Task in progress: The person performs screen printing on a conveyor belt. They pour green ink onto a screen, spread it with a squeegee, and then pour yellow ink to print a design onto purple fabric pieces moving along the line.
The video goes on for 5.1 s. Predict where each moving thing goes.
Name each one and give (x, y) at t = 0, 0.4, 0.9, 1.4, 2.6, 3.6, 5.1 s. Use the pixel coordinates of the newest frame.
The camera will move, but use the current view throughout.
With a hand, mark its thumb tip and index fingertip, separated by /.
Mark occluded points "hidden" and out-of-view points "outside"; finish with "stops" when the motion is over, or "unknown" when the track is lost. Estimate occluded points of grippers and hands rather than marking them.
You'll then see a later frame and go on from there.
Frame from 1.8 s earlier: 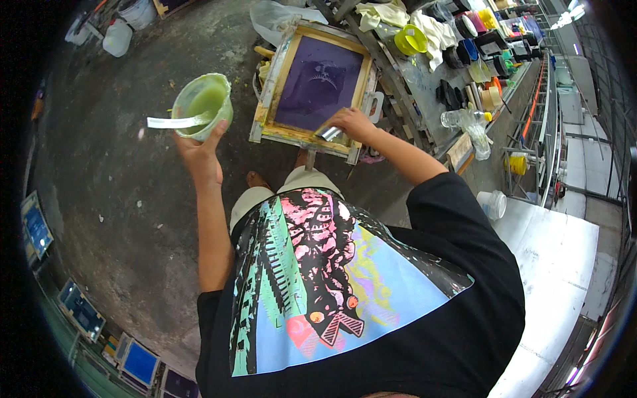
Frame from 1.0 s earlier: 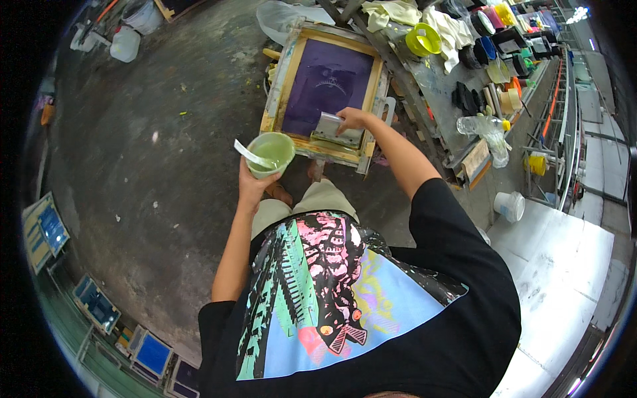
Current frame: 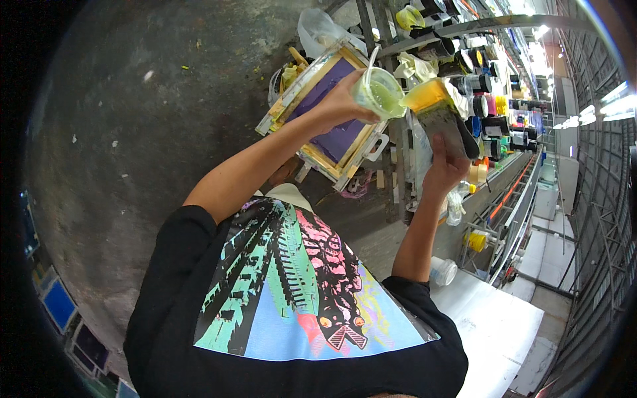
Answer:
pale green ink cup with white spatula: (379, 94) (401, 77) (387, 58) (363, 59) (392, 52) (294, 74) (281, 78)
metal-handled squeegee: (442, 117) (440, 118) (432, 112) (444, 105) (407, 115) (321, 159) (313, 112)
left hand: (378, 121)/(373, 76) (403, 104)/(393, 58) (394, 87)/(381, 34) (373, 90)/(352, 43) (383, 76)/(387, 25) (304, 100)/(282, 67) (291, 105)/(265, 70)
right hand: (435, 137)/(450, 130) (429, 132)/(442, 124) (434, 128)/(442, 114) (444, 122)/(452, 118) (405, 129)/(412, 122) (326, 172)/(326, 158) (315, 128)/(318, 113)

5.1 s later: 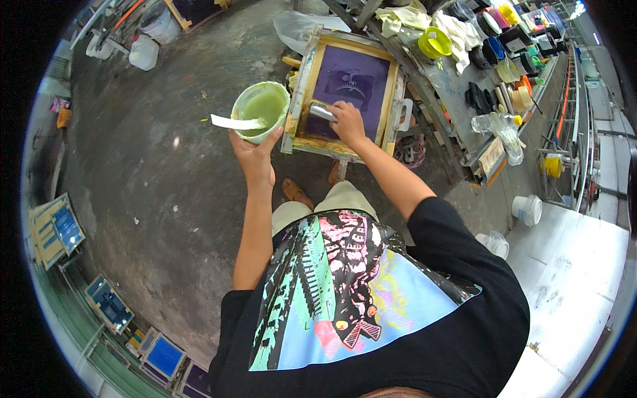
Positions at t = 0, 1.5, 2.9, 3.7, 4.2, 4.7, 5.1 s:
pale green ink cup with white spatula: (260, 110) (270, 118) (338, 108) (306, 100) (276, 102) (264, 119) (264, 119)
metal-handled squeegee: (323, 111) (387, 142) (366, 114) (378, 106) (377, 106) (368, 114) (330, 112)
left hand: (281, 128)/(244, 110) (290, 136)/(251, 117) (355, 121)/(332, 95) (324, 116)/(298, 91) (297, 119)/(267, 96) (280, 137)/(253, 113) (277, 141)/(248, 115)
right hand: (333, 124)/(328, 110) (393, 137)/(384, 140) (389, 128)/(376, 112) (396, 112)/(381, 103) (392, 116)/(388, 104) (379, 127)/(384, 124) (341, 121)/(335, 111)

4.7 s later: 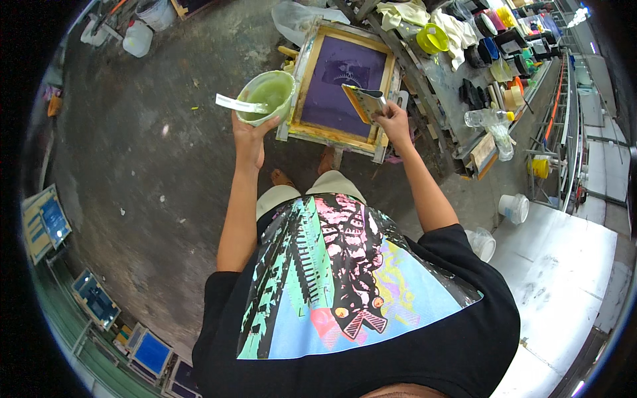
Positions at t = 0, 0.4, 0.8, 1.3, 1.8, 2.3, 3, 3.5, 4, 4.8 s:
pale green ink cup with white spatula: (266, 98) (267, 96) (258, 112) (261, 119) (276, 119) (360, 133) (429, 113) (452, 92) (462, 93) (462, 93)
metal-handled squeegee: (365, 102) (329, 99) (312, 116) (386, 132) (369, 114) (394, 118) (485, 170) (523, 219) (519, 214) (516, 218)
left hand: (279, 118)/(253, 94) (276, 122)/(248, 95) (270, 134)/(240, 110) (273, 140)/(244, 115) (285, 142)/(264, 116) (369, 151)/(352, 120) (422, 130)/(408, 101) (445, 103)/(422, 74) (448, 143)/(440, 126) (472, 158)/(465, 156)
right hand: (375, 116)/(381, 114) (337, 109)/(331, 99) (318, 113)/(307, 114) (389, 131)/(381, 133) (364, 103)/(364, 102) (413, 136)/(418, 123) (460, 172)/(461, 159) (498, 216)/(500, 216) (494, 215)/(492, 213) (492, 224)/(489, 223)

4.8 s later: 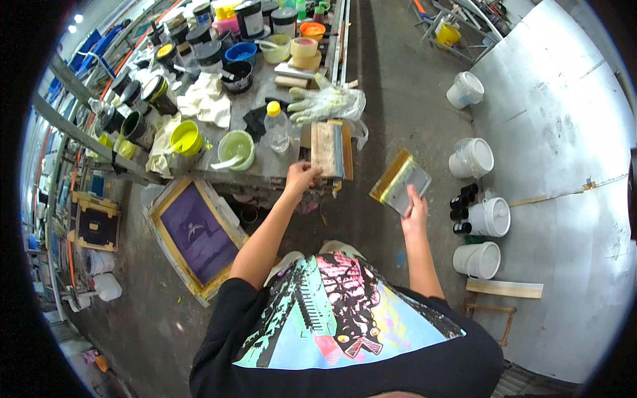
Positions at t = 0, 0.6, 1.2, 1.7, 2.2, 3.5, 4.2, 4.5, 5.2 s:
metal-handled squeegee: (401, 183) (390, 184) (327, 152) stops
wooden-handled squeegee: (330, 149) (294, 93) stops
yellow ink cup: (186, 138) (186, 138) (186, 138) (186, 138) (186, 138) (204, 230) (221, 222) (226, 217) (240, 203)
translucent stirring stick: (175, 147) (175, 147) (175, 147) (175, 147) (175, 147) (223, 198) (246, 205) (240, 194) (258, 192)
left hand: (320, 167)/(317, 170) (305, 110)/(302, 108) (207, 237)/(208, 233) (198, 152)/(204, 151) (203, 135)/(207, 136) (218, 234)/(216, 224) (228, 223)/(229, 218) (226, 223)/(230, 215) (234, 212)/(241, 207)
right hand: (412, 188)/(413, 185) (396, 188)/(395, 182) (342, 152)/(341, 151) (389, 172)/(399, 173) (388, 239)/(390, 238) (202, 213)/(201, 207) (245, 213)/(230, 217) (243, 197)/(230, 198) (247, 191)/(247, 187)

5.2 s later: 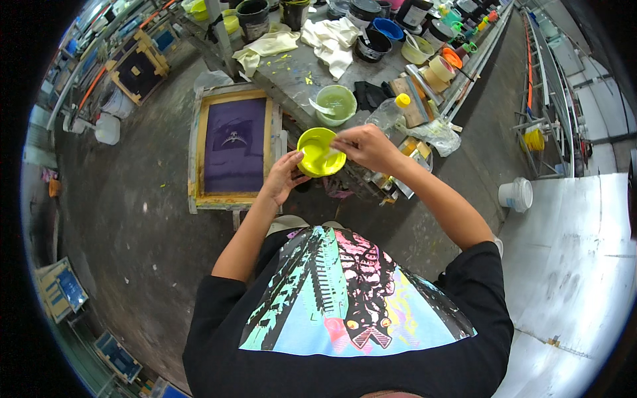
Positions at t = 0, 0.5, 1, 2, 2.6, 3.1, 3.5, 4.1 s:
yellow ink cup: (320, 152) (332, 159) (321, 149) (326, 156) (326, 131) (345, 174) (337, 167) (338, 160)
translucent stirring stick: (329, 152) (324, 136) (310, 122) (318, 129) (311, 102) (343, 153) (342, 163) (351, 151)
clear plastic bottle with yellow cap: (387, 113) (387, 113) (386, 114) (368, 144) (393, 112) stops
left hand: (299, 153)/(304, 153) (309, 164)/(317, 159) (301, 159)/(306, 152) (308, 164)/(309, 157) (303, 141)/(309, 134) (324, 177)/(325, 169) (319, 172)/(321, 165) (317, 166)/(320, 161)
right hand: (336, 147)/(336, 143) (362, 126)/(378, 105) (377, 122)/(388, 104) (386, 159)/(381, 130) (382, 114)/(397, 104) (353, 134)/(353, 130) (351, 170)/(344, 162) (368, 149)/(365, 144)

